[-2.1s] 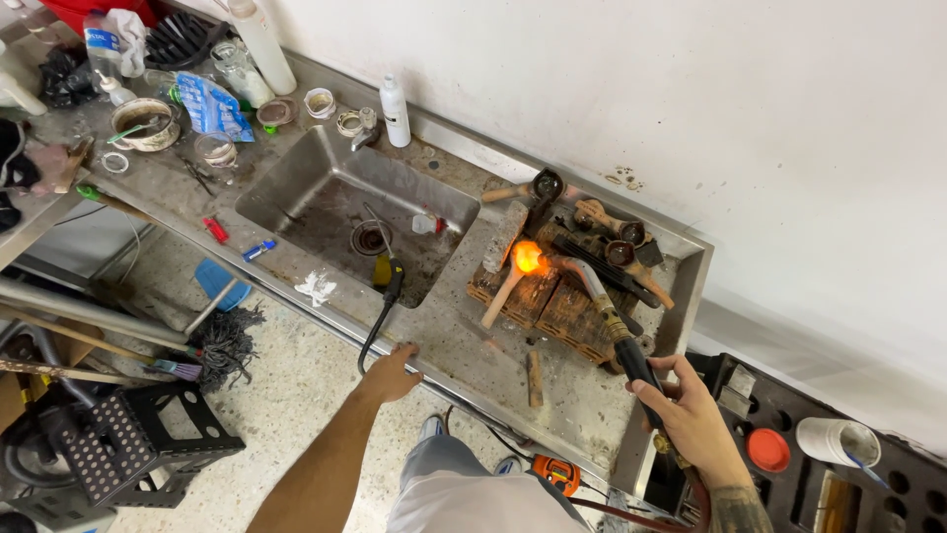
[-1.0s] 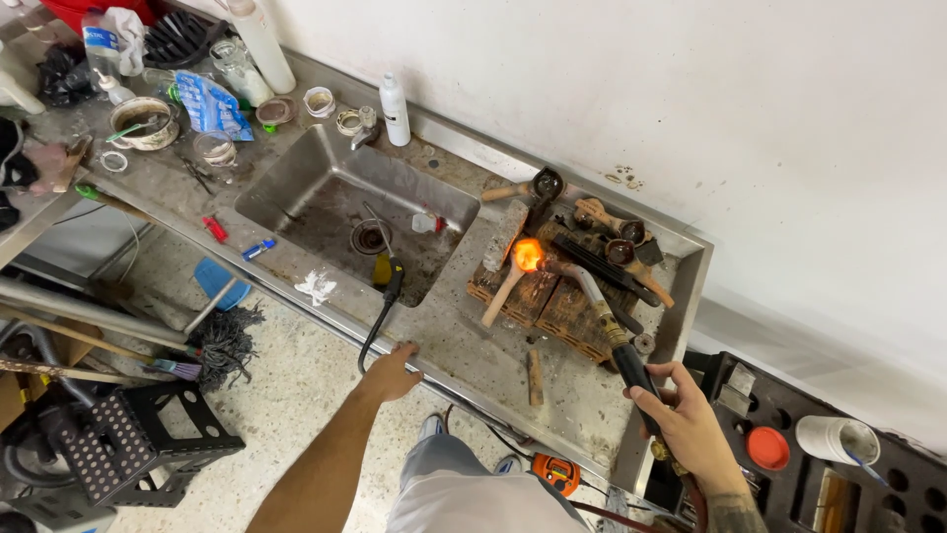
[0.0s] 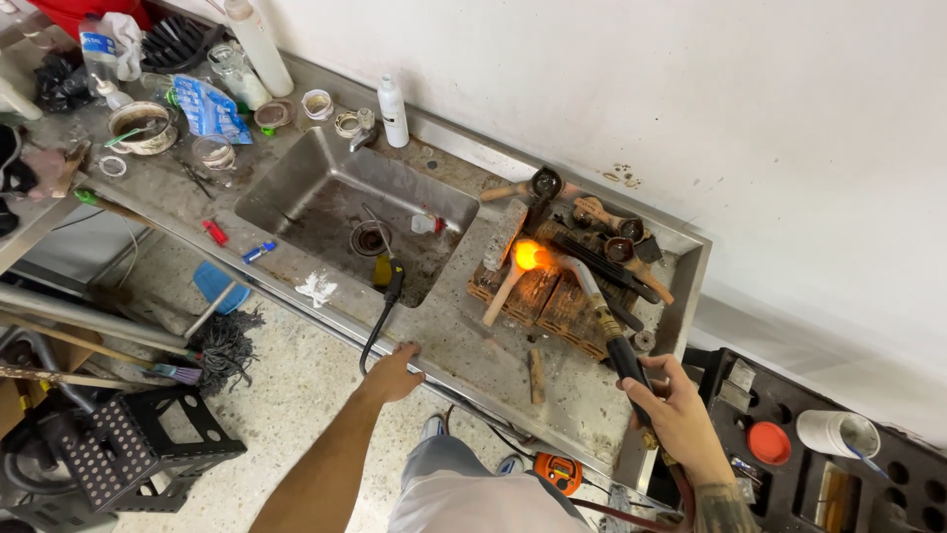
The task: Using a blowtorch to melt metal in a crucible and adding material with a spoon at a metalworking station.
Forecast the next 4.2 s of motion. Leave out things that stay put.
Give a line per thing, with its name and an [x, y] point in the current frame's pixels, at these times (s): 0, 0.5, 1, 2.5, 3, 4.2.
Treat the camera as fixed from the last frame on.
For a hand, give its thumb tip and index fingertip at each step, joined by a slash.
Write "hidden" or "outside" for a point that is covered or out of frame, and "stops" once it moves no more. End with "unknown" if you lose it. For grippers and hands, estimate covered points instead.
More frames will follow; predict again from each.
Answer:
right hand: [627, 382]/[634, 376] [622, 384]/[631, 377] [623, 395]/[632, 389] [625, 394]/[631, 387] [636, 387]/[642, 382] [626, 396]/[637, 397]

